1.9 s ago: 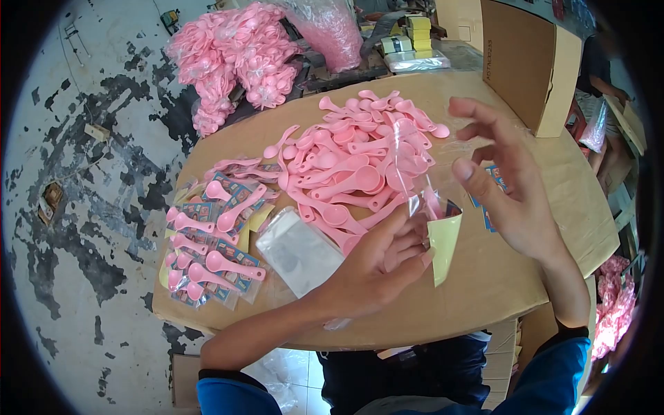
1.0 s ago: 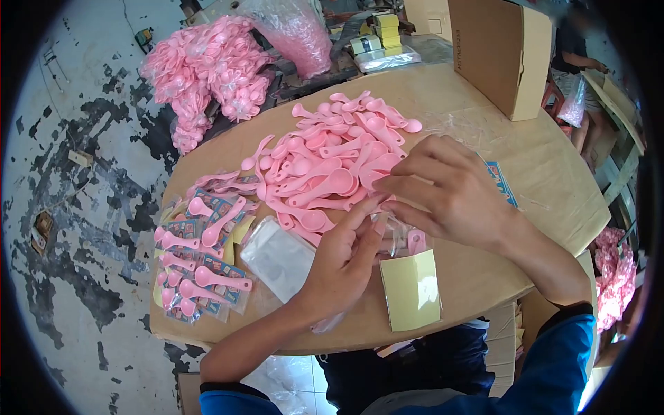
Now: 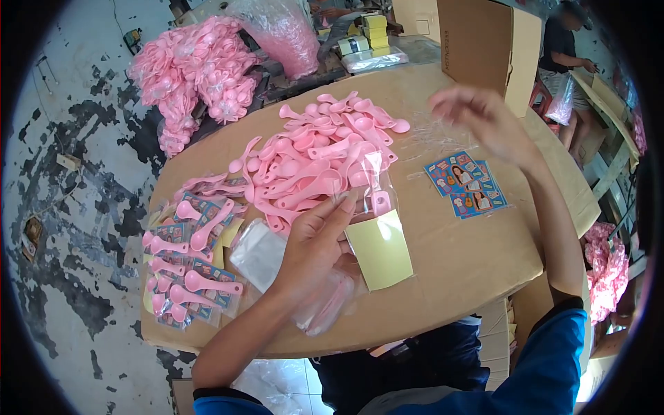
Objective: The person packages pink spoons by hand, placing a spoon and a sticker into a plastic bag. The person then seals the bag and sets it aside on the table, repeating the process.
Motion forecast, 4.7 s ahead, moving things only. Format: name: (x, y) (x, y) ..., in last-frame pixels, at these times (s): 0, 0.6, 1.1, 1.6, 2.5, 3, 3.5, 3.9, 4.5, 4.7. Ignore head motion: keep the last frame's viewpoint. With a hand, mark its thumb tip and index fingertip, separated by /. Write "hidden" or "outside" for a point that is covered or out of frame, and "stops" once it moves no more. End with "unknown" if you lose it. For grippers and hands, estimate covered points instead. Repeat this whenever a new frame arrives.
clear packet with pink spoon and yellow-backed sticker: (376, 228) (371, 239) (376, 242) (375, 250) (177, 147) hidden hidden hidden hidden hidden
clear plastic bag: hidden hidden hidden hidden (287, 281) (287, 281) (302, 294) (294, 299) (284, 246) (308, 261)
left hand: (349, 201)/(364, 191) (350, 202)/(361, 186) (353, 208)/(363, 195) (345, 219)/(357, 218) (184, 160)/(168, 161) (261, 211)/(271, 202) (291, 267)/(295, 259) (285, 294)/(295, 284) (283, 314)/(289, 311) (311, 314)/(320, 310)
right hand: (449, 117)/(433, 107) (384, 212)/(375, 204) (400, 199)/(377, 190) (414, 210)/(389, 215) (417, 200)/(409, 212) (440, 143)/(425, 138) (416, 192)/(413, 189) (336, 284)/(352, 272) (349, 249)/(343, 250) (356, 261)/(344, 261)

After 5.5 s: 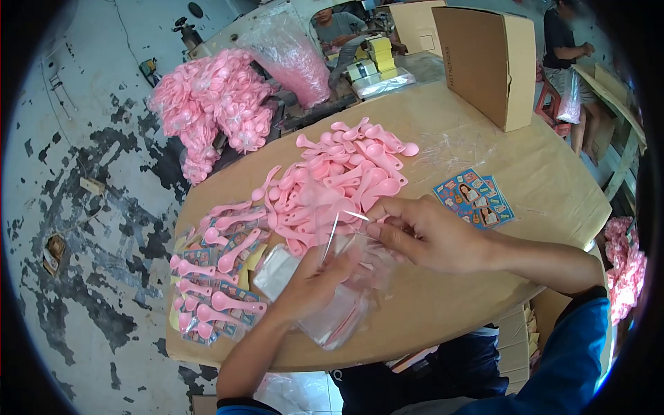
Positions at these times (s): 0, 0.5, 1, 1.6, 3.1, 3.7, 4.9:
clear plastic bag: (340, 230) (314, 220) (309, 218) (325, 232) (307, 225) (320, 224) (346, 220)
blue picture sticker with yellow back: (460, 191) (459, 193) (401, 181) (359, 235) (362, 233) (354, 234) (352, 223)
left hand: (356, 251)/(375, 242) (319, 214)/(336, 207) (328, 217)/(343, 211) (343, 244)/(356, 228) (323, 218)/(334, 201) (327, 225)/(346, 220) (344, 235)/(357, 223)
right hand: (376, 231)/(373, 231) (478, 211)/(458, 180) (398, 199)/(388, 167) (381, 253)/(359, 219) (381, 239)/(372, 232) (376, 245)/(364, 238) (376, 233)/(362, 223)

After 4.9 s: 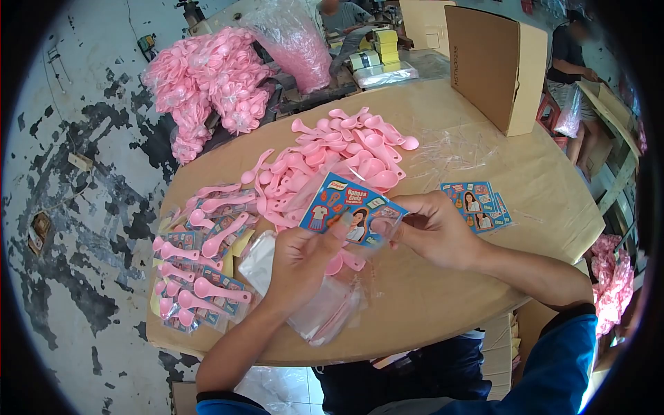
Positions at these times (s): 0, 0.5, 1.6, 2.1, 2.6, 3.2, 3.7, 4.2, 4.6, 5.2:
clear plastic bag: (348, 210) (364, 228) (288, 199) (285, 199) (286, 198) (286, 198) (366, 199) (397, 244) (405, 270) (400, 290)
blue picture sticker with yellow back: (351, 214) (345, 228) (251, 206) (247, 206) (249, 204) (250, 205) (327, 211) (376, 268) (410, 306) (402, 312)
pink plastic spoon: hidden hidden (361, 228) (386, 206) (420, 144) (405, 170) (406, 202) (397, 249) (407, 269) (403, 270)
left hand: (342, 226)/(356, 214) (349, 239)/(345, 198) (288, 198)/(266, 175) (279, 195)/(259, 171) (273, 196)/(256, 169) (275, 199)/(258, 167) (325, 226)/(320, 180) (415, 282)/(406, 221) (402, 281)/(410, 258) (374, 253)/(376, 221)
right hand: (376, 226)/(361, 214) (374, 234)/(369, 234) (380, 233)/(367, 216) (406, 209)/(394, 195) (420, 159)/(411, 157) (415, 162)/(406, 166) (437, 180)/(429, 173) (411, 210)/(398, 209) (403, 205)/(396, 202) (395, 236)/(387, 214)

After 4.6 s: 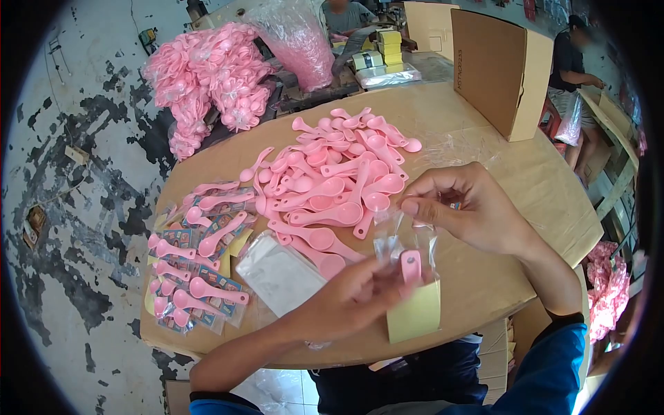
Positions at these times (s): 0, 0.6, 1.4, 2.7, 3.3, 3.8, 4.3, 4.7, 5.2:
clear plastic bag: (410, 275) (403, 295) (386, 267) (382, 259) (384, 265) (389, 264) (380, 263) stops
blue picture sticker with yellow back: (414, 311) (405, 316) (390, 294) (386, 279) (387, 288) (393, 286) (383, 283) (382, 284) (379, 278)
pink plastic spoon: (412, 274) (406, 274) (389, 255) (381, 235) (384, 245) (388, 244) (379, 245) stops
left hand: (406, 286)/(414, 262) (378, 256)/(379, 224) (355, 229)/(366, 204) (354, 221)/(369, 211) (391, 261)/(391, 240) (377, 242)/(384, 228) (356, 224)/(371, 213) (362, 229)/(374, 212) (354, 238)/(366, 232)
right hand: (410, 209)/(402, 205) (400, 239)/(392, 217) (514, 131)/(507, 139) (390, 211)/(383, 218) (400, 201)/(390, 201) (402, 221)/(396, 216) (395, 242)/(378, 232) (395, 237)/(377, 226) (410, 228)/(390, 233)

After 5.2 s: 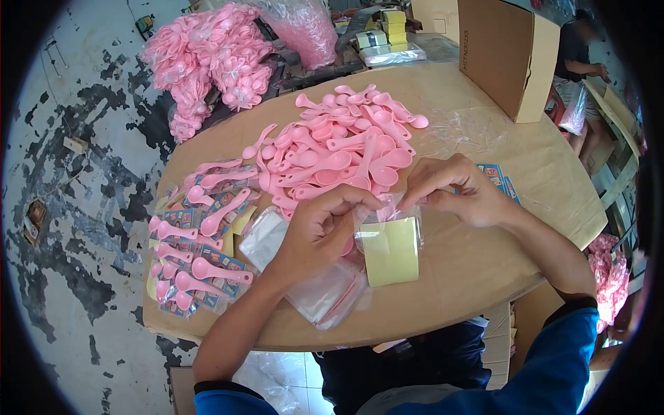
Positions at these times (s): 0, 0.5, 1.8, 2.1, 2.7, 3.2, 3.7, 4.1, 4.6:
clear plastic bag: (389, 242) (394, 247) (177, 149) hidden hidden hidden hidden hidden hidden
blue picture sticker with yellow back: (390, 252) (395, 258) (185, 149) hidden hidden hidden hidden hidden hidden
clear plastic bag: hidden hidden (348, 243) (348, 189) (327, 171) (323, 190) (350, 197) (335, 199) (335, 199)
blue picture sticker with yellow back: (484, 175) (484, 175) (484, 175) (484, 175) (484, 175) (483, 177) (469, 175) (456, 174) (446, 162)
blue picture sticker with yellow back: hidden hidden hidden hidden hidden hidden (473, 197) (454, 190) (465, 188)
left hand: (364, 210)/(376, 204) (357, 223)/(362, 225) (180, 152)/(161, 129) (181, 169)/(191, 139) (350, 196)/(370, 184) (307, 167)/(338, 170) (351, 194)/(350, 172) (348, 195)/(349, 175) (353, 198)/(352, 180)
right hand: (421, 201)/(401, 205) (426, 202)/(409, 211) (375, 237)/(383, 231) (391, 198)/(387, 198) (395, 220)/(384, 214) (494, 201)/(482, 165) (480, 189)/(481, 170) (473, 170)/(459, 157) (464, 163)/(460, 163)

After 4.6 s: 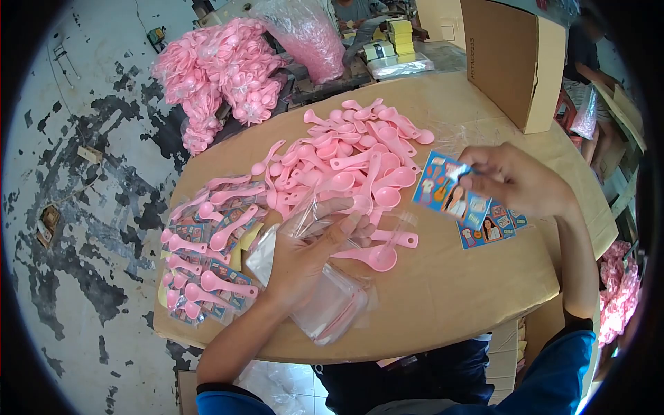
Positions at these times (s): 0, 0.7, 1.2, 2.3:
clear plastic bag: (332, 223) (324, 209) stops
blue picture sticker with yellow back: (444, 185) (391, 226) (391, 225) (401, 220)
blue picture sticker with yellow back: (467, 207) (453, 181) stops
left hand: (348, 222)/(350, 203) (342, 218)/(342, 197) (340, 213)/(338, 192) (342, 209)/(342, 195)
right hand: (464, 185)/(460, 184) (410, 231)/(402, 220) (410, 231)/(402, 215) (412, 224)/(405, 216)

